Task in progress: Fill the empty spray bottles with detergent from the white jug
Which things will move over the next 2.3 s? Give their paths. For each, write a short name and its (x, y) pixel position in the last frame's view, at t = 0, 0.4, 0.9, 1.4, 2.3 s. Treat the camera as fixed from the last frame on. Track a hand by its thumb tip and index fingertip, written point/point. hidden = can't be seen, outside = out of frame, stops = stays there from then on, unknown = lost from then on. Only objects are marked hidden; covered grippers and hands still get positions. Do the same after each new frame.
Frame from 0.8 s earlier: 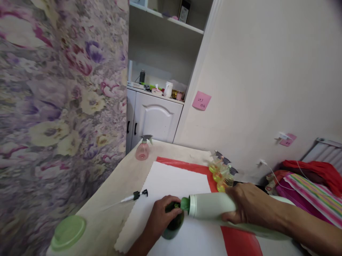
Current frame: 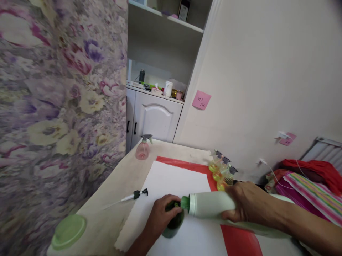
right hand: (225, 213)/(232, 204) (225, 213)/(232, 205) (225, 213)/(232, 205) (224, 214)/(232, 204) (224, 218)/(233, 211)

